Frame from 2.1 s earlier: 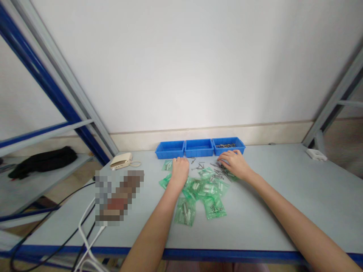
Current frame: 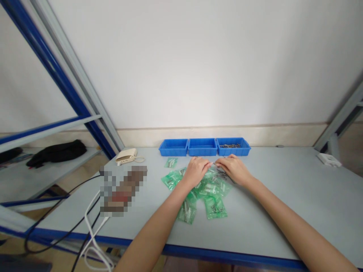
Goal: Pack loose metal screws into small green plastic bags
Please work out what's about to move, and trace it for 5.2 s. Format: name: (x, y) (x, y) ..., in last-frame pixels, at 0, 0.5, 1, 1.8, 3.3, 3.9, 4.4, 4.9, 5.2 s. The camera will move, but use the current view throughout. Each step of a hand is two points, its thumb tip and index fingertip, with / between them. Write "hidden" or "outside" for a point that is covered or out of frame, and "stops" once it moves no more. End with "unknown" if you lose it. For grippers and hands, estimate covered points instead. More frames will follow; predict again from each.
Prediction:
metal screw: (213, 164) (214, 163) (214, 163) (214, 163) (223, 148) hidden hidden hidden hidden
left hand: (212, 164)/(210, 168) (212, 164)/(211, 168) (211, 164)/(210, 169) (212, 164)/(211, 166) (205, 164)/(203, 156) (192, 163)/(195, 158) (194, 164)/(193, 161) (189, 160)/(186, 159) (186, 160)/(186, 158)
right hand: (217, 164)/(216, 167) (218, 164)/(216, 165) (217, 165)/(216, 165) (217, 164)/(216, 164) (226, 150)/(224, 151) (221, 159)/(216, 155) (220, 162)/(217, 163) stops

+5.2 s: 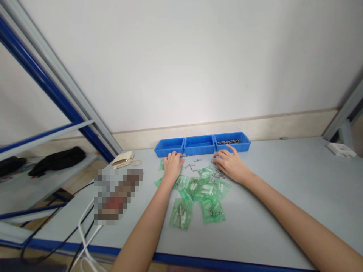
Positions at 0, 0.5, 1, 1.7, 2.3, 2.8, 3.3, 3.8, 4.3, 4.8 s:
left hand: (183, 160)/(183, 158) (185, 161)/(183, 162) (184, 164)/(184, 163) (206, 165)/(207, 168) (205, 162)/(206, 164) (205, 162)/(206, 166) (205, 162)/(204, 169) (205, 162)/(207, 165) (205, 161)/(205, 170) (207, 162)/(204, 173)

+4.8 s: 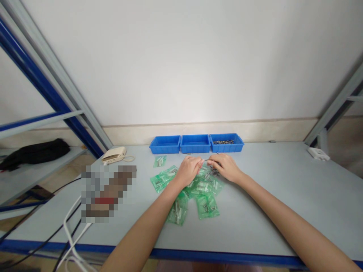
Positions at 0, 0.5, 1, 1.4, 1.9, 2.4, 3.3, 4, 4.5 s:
left hand: (203, 161)/(200, 171) (203, 160)/(201, 169) (203, 159)/(200, 169) (205, 162)/(201, 170) (204, 161)/(199, 171) (203, 158)/(200, 172) (203, 160)/(201, 165) (186, 159)/(189, 155) (188, 157)/(189, 157)
right hand: (208, 162)/(210, 167) (207, 164)/(208, 164) (209, 165)/(208, 165) (208, 165)/(208, 163) (208, 165)/(209, 164) (209, 165)/(209, 163) (208, 164)/(209, 165) (227, 144)/(228, 137) (211, 158)/(206, 153)

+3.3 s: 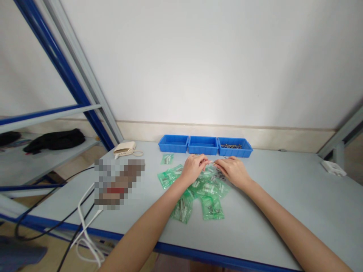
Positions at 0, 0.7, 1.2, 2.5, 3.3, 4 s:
left hand: (211, 161)/(208, 166) (193, 159)/(196, 155) (195, 157)/(195, 158) (209, 160)/(208, 166) stops
right hand: (215, 165)/(216, 167) (235, 148)/(237, 141) (218, 160)/(214, 155) (213, 163)/(213, 163) stops

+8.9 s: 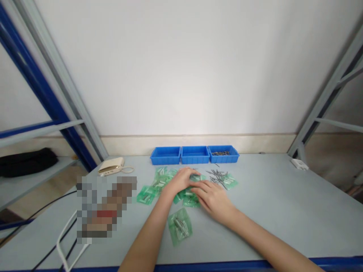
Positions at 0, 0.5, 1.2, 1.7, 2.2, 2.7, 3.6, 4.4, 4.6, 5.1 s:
small green plastic bag: (230, 182) (230, 182) (231, 184) (184, 161) hidden hidden hidden hidden hidden hidden
small green plastic bag: (199, 178) (192, 169) (177, 181) hidden hidden hidden hidden hidden hidden hidden
metal screw: hidden hidden hidden hidden hidden (223, 170) (210, 172) stops
left hand: (197, 182)/(200, 175) (192, 164)/(193, 165) (180, 165)/(177, 169) (176, 159)/(175, 164) (181, 158)/(180, 164) (195, 166)/(193, 169) (205, 172)/(204, 174) stops
right hand: (198, 194)/(190, 189) (238, 188)/(232, 182) (245, 184)/(248, 189) (196, 171)/(197, 172) (226, 173)/(224, 171) (223, 171)/(225, 171) (212, 173)/(212, 174) (212, 173)/(211, 173) (212, 174)/(212, 173) (214, 171)/(212, 172)

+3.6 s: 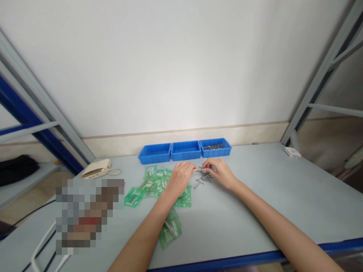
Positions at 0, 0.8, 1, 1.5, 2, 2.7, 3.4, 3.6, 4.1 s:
metal screw: (200, 168) (199, 168) (199, 168) (200, 167) (201, 168) (199, 169) (202, 169) (201, 169) (205, 150)
left hand: (195, 169)/(195, 171) (196, 167)/(194, 171) (196, 166)/(194, 172) (197, 167)/(195, 171) (197, 168)/(197, 171) (198, 168)/(195, 174) (200, 173)/(197, 175) (200, 173)/(195, 177) (188, 161)/(188, 172)
right hand: (203, 169)/(203, 170) (202, 169)/(202, 169) (202, 170)/(203, 169) (204, 167)/(202, 168) (204, 168)/(202, 171) (203, 170)/(202, 170) (205, 166)/(208, 179) (203, 169)/(204, 174) (208, 148)/(209, 156)

